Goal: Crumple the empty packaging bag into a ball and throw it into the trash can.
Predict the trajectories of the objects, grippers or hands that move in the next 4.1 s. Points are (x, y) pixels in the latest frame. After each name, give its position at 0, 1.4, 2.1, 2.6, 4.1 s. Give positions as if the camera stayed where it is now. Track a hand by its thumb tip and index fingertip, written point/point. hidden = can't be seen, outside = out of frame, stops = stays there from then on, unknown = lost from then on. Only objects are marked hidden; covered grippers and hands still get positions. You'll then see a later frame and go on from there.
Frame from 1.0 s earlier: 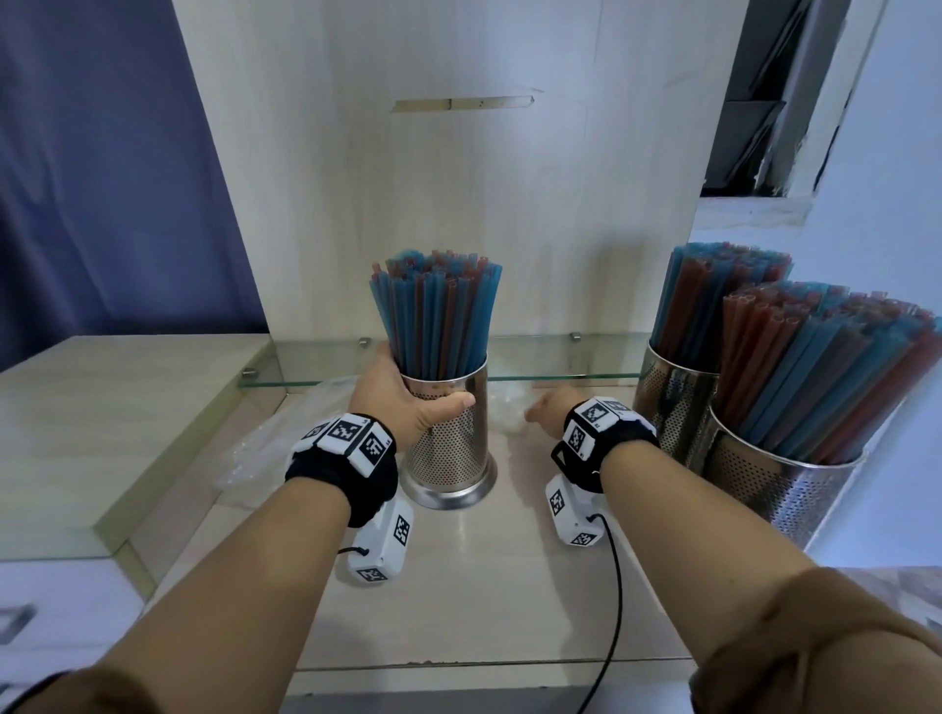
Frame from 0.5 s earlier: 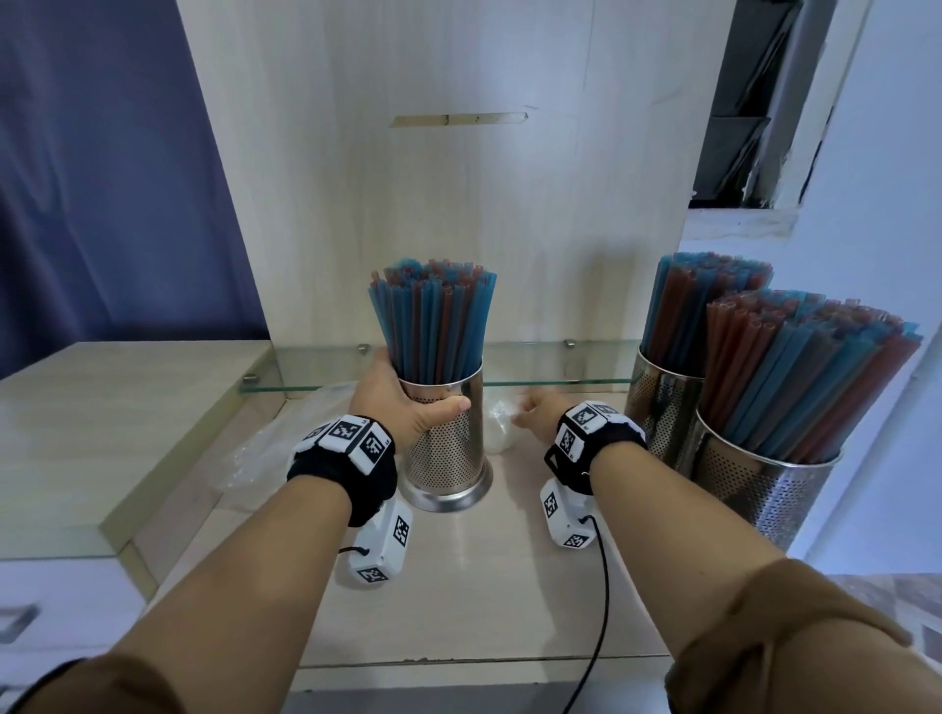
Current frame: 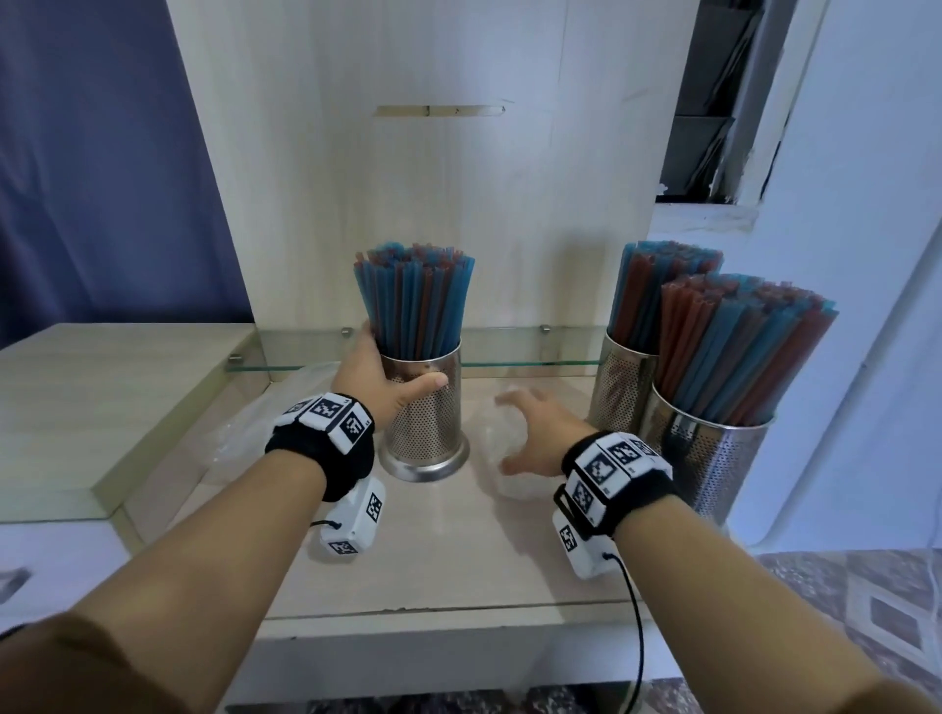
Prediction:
perforated metal cylinder with straws: (422, 414) (423, 402) (429, 396) (450, 392) (442, 389)
perforated metal cylinder with straws: (702, 461) (561, 446) (545, 405) (545, 388) (545, 388)
clear plastic packaging bag: (509, 449) (468, 500) (468, 500) (468, 500) (484, 493)
left hand: (446, 380)/(392, 320) (469, 461)/(441, 400) (450, 404)/(387, 353) (450, 388)/(402, 352) (483, 496)/(488, 387)
right hand: (498, 469)/(496, 398) (540, 423)/(605, 365) (555, 386)/(596, 338) (470, 554)/(494, 403) (496, 436)/(478, 396)

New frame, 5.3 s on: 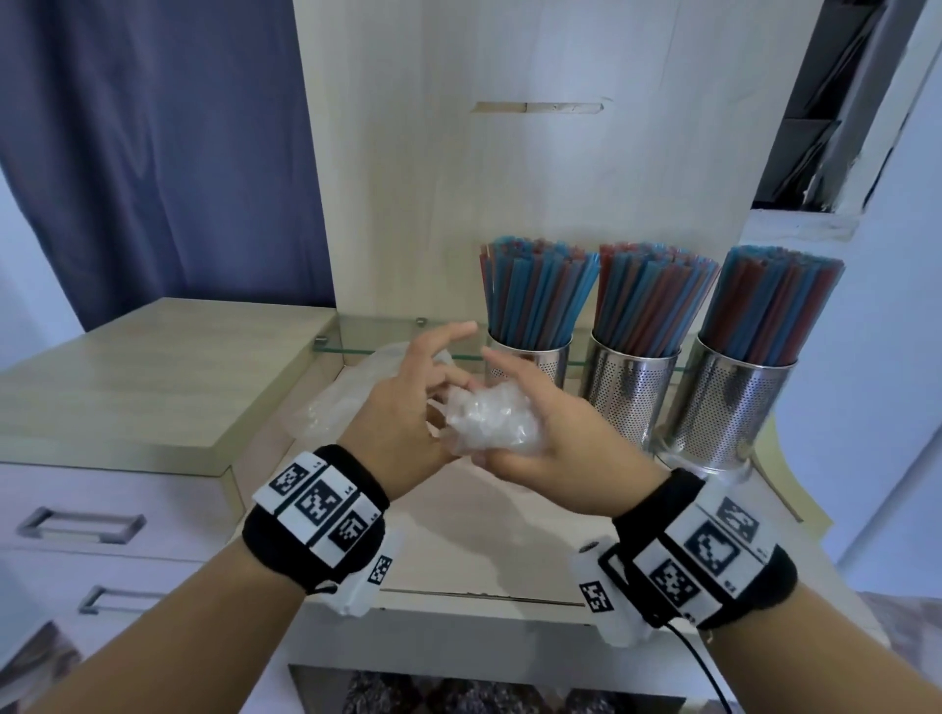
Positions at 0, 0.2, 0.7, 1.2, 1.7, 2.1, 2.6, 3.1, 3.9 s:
clear plastic packaging bag: (493, 418) (522, 446) (560, 488) (520, 410) (602, 405) (645, 481) (688, 470) outside outside
clear plastic packaging bag: (361, 390) (409, 384) (420, 412) (477, 454) (584, 445) (627, 495) (650, 468) outside outside
left hand: (493, 452)/(474, 332) (436, 440)/(412, 338) (404, 455)/(379, 414) (500, 493)/(482, 458) (592, 461)/(584, 396) (668, 528)/(669, 412) (771, 486)/(701, 387) outside/(899, 550) (929, 666)/(878, 630)
right hand: (472, 458)/(487, 342) (519, 475)/(513, 392) (554, 512)/(557, 430) (516, 468)/(505, 346) (593, 440)/(642, 371) (675, 484)/(660, 387) (665, 571)/(734, 396) outside outside

